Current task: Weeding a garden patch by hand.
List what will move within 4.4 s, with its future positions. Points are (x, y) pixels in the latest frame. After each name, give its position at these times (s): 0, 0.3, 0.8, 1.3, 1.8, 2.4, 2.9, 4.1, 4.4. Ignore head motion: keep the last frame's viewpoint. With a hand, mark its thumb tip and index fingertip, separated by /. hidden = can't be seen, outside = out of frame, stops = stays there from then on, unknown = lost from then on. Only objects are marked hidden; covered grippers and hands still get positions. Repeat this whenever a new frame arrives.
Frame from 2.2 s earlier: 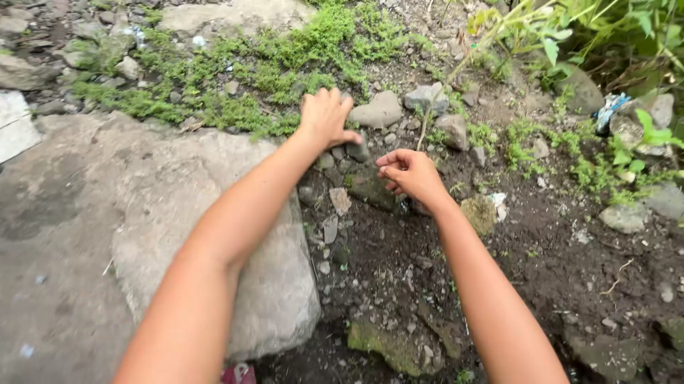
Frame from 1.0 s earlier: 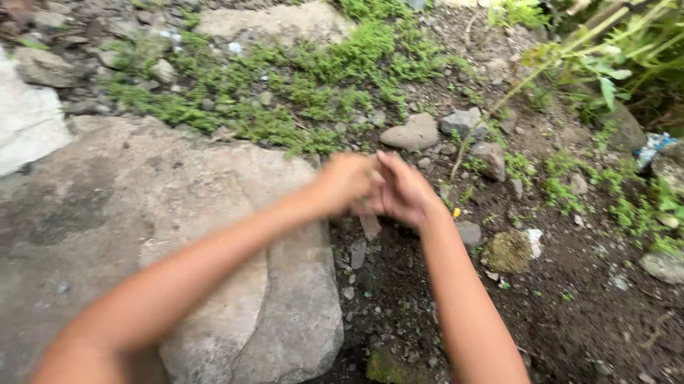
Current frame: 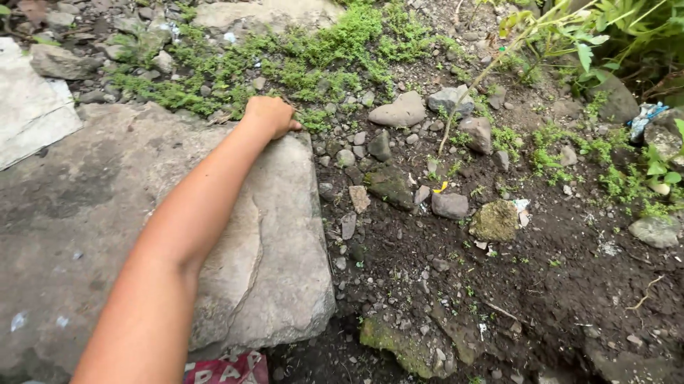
small green weed tuft: (315, 121) (315, 121) (305, 114) (323, 104) (494, 382) outside hidden hidden hidden
left hand: (300, 127)/(280, 118) (297, 123)/(284, 120) (296, 118)/(288, 119) (314, 94)/(289, 109) outside (406, 365)/(379, 340) (401, 283)/(387, 280) (510, 238)/(488, 231) (522, 235)/(499, 232)

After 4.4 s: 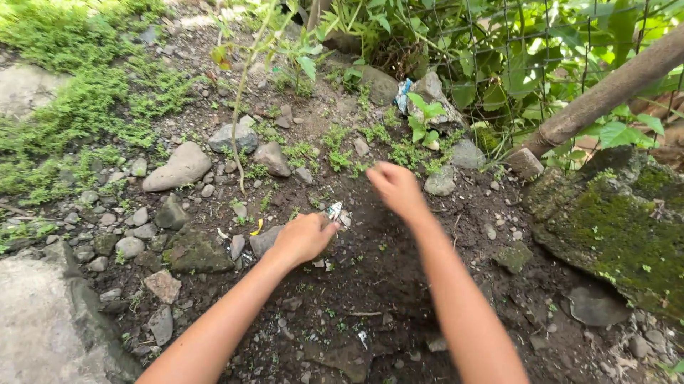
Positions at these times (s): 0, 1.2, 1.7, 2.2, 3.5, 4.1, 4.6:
small green weed sprig: hidden hidden hidden hidden (544, 328) (550, 339) (504, 380)
small green weed sprig: hidden hidden hidden hidden hidden (385, 135) (451, 360)
left hand: (337, 226)/(325, 230) (365, 163)/(352, 167) (421, 351)/(403, 356) (389, 367)/(392, 365) (413, 150)/(397, 158) (389, 136)/(376, 149) (450, 372)/(432, 377)
right hand: (370, 177)/(380, 191) (426, 381)/(424, 382) (438, 242)/(455, 250) (417, 174)/(426, 171) (519, 324)/(536, 345) (525, 335)/(543, 356) outside

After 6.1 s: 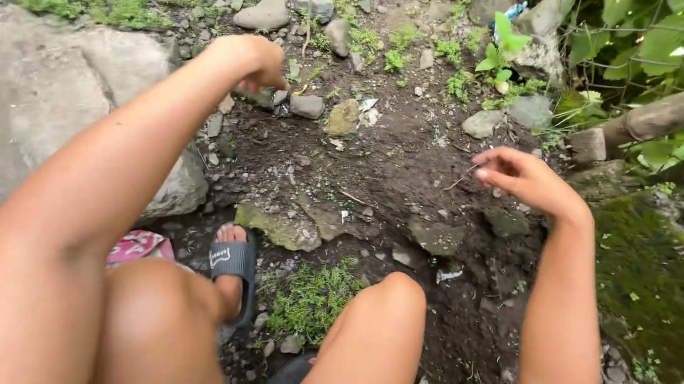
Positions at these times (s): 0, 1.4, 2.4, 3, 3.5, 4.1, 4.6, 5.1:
left hand: (287, 91)/(255, 89) (418, 72)/(413, 66) (445, 78)/(441, 81) (353, 260)/(344, 245) (474, 118)/(454, 101) (494, 97)/(481, 103) (479, 68)/(464, 78) (433, 157)/(420, 167)
right hand: (481, 174)/(474, 163) (452, 69)/(454, 86) (450, 120)/(445, 140) (374, 279)/(387, 276) (501, 115)/(508, 120) (515, 110)/(524, 101) (513, 139)/(498, 134) (488, 104)/(504, 93)

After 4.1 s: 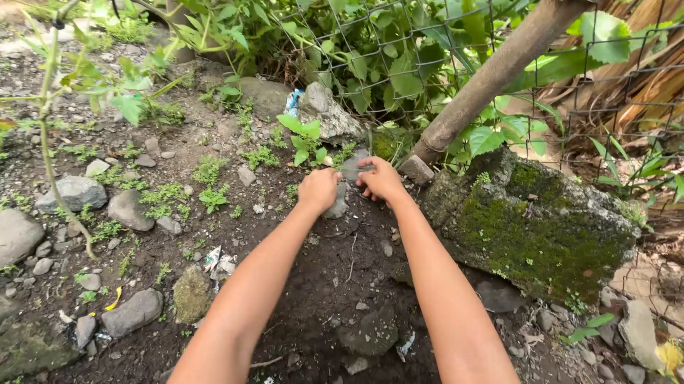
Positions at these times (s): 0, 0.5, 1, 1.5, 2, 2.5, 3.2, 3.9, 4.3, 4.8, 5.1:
thin green weed sprig: hidden hidden (332, 260) (332, 284) (326, 274) hidden hidden hidden hidden hidden hidden
small green weed tuft: (344, 153) (344, 153) (344, 153) (336, 156) (342, 149) outside hidden hidden hidden hidden hidden
tiny green weed sprig: hidden hidden hidden hidden hidden hidden hidden hidden (344, 250) (373, 295) hidden
left hand: (339, 176)/(333, 183) (319, 174)/(311, 183) (338, 265)/(333, 279) (340, 289)/(327, 304) (333, 277)/(320, 296) outside (271, 214)/(256, 202) (284, 186)/(264, 173) (311, 187)/(295, 176) (325, 235)/(316, 232) (328, 310)/(316, 295)
right hand: (360, 177)/(360, 165) (384, 213)/(370, 214) (340, 186)/(344, 169) (322, 168)/(339, 149) (326, 157)/(336, 150) outside/(372, 367) (279, 204)/(307, 195) (325, 196)/(336, 216) (339, 254)/(348, 277) (367, 299)/(382, 322) (372, 382)/(391, 377)

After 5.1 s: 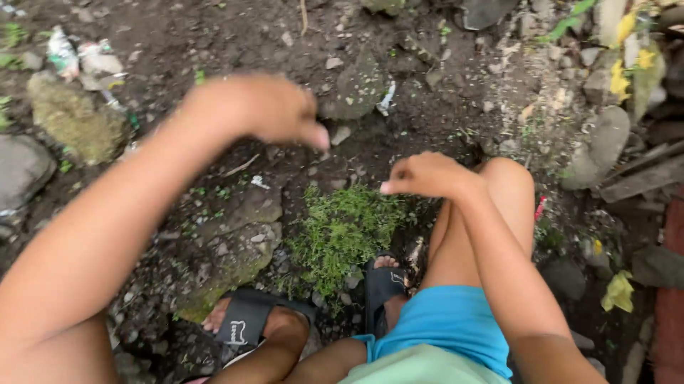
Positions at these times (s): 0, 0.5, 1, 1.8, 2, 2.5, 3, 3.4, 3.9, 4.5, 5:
small green weed tuft: hidden (43, 11) (43, 11) outside outside outside (284, 116) (344, 208) hidden hidden hidden
left hand: (327, 144)/(303, 128) outside outside outside (29, 42)/outside (36, 30)/outside outside (264, 174)/(257, 170) (272, 247)/(257, 227) (190, 260)/(159, 281) (86, 147)/(9, 142)
right hand: (384, 198)/(399, 187) (237, 89)/(250, 88) (85, 18)/outside outside outside outside (290, 123)/(289, 126) (352, 211)/(350, 207) (356, 216)/(351, 207) (227, 130)/(252, 124) (348, 261)/(364, 260)

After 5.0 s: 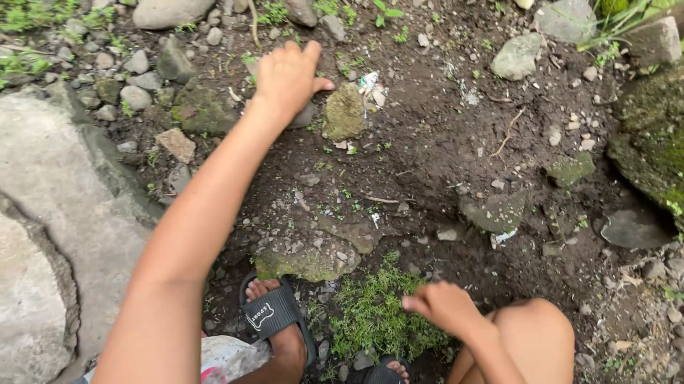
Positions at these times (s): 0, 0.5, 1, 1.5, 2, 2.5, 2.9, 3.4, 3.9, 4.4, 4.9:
left hand: (333, 84)/(306, 53) (366, 140)/(358, 139) (361, 221)/(353, 208) (380, 250)/(354, 229) (384, 230)/(379, 211) (324, 77)/(312, 75) (230, 30)/(206, 16) (242, 18)/(232, 18) (242, 11)/outside outside/(252, 2) (243, 11)/(239, 12)
right hand: (408, 293)/(418, 304) (395, 104)/(402, 109) (323, 58)/(358, 54) (376, 97)/(392, 107) (418, 267)/(422, 257) (377, 115)/(383, 106) (288, 14)/outside (259, 10)/outside outside (285, 21)/outside (280, 10)/(285, 8)

